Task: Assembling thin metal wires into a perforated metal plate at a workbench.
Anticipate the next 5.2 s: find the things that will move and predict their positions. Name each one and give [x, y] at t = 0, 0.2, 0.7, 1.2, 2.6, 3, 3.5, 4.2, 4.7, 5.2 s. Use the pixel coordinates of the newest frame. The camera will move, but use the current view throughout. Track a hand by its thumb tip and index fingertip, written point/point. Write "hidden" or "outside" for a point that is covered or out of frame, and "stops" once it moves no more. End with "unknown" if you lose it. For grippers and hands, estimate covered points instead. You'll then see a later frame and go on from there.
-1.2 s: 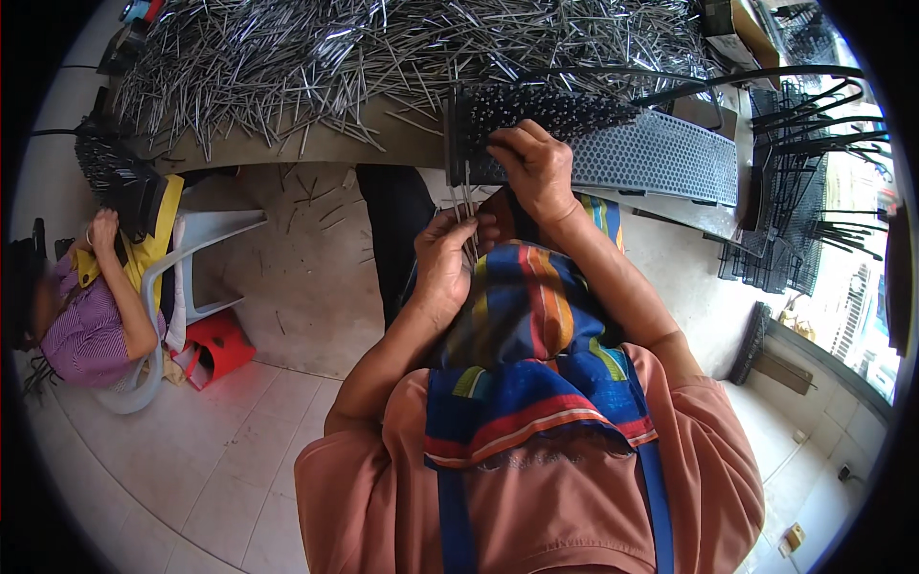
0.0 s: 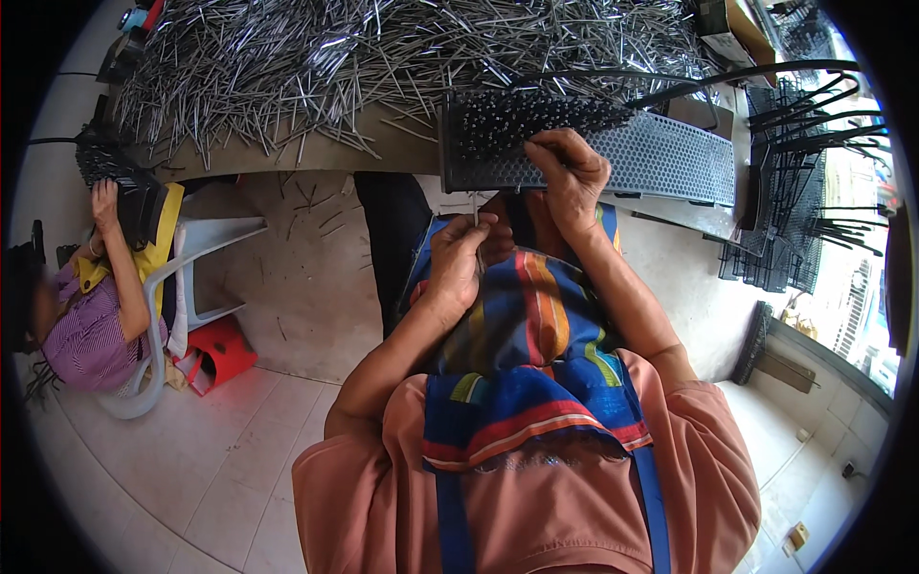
few thin metal wires: [477, 227] [478, 226] [500, 211] hidden hidden hidden hidden hidden hidden hidden
left hand: [485, 223]/[493, 217] [487, 224]/[495, 216] [509, 218]/[516, 211] [503, 221]/[505, 214] [326, 74]/[303, 38] [319, 61]/[310, 28] [307, 57]/[313, 29] [324, 82]/[313, 46] [332, 55]/[322, 34] [287, 52]/[269, 23]
right hand: [529, 150]/[532, 145] [518, 156]/[521, 148] [509, 184]/[510, 176] [531, 157]/[535, 149] [535, 194]/[536, 180] stops

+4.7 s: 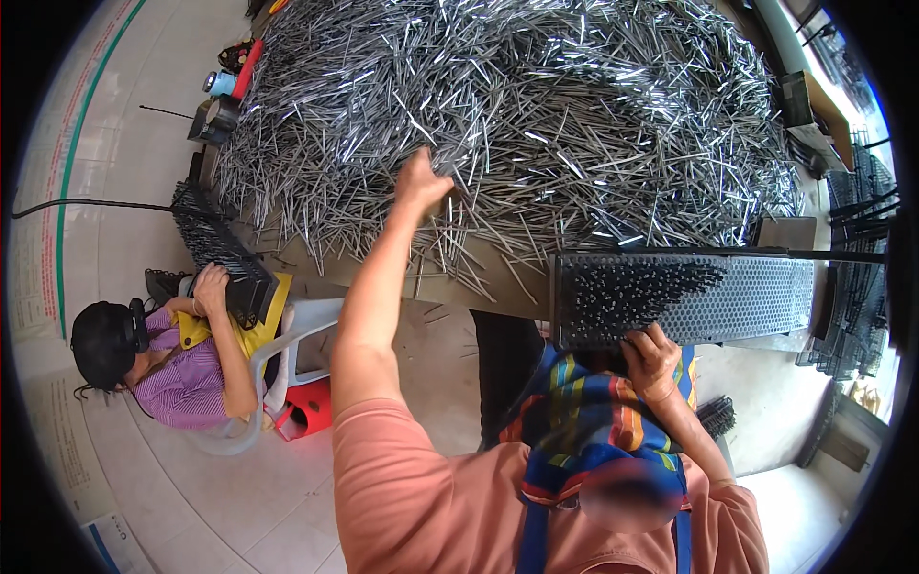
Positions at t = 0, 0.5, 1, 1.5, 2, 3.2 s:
thick bundle of silver metal wires: hidden hidden hidden [383, 152] [426, 103] [514, 172]
left hand: [436, 174]/[423, 148] [388, 163]/[366, 129] [391, 166]/[374, 123] [383, 155]/[376, 133] [415, 85]/[406, 78] [533, 162]/[519, 144]
right hand: [627, 343]/[630, 338] [626, 345]/[629, 339] [626, 345]/[628, 339] [622, 344]/[626, 340] [586, 234]/[585, 216] [543, 154]/[526, 158]

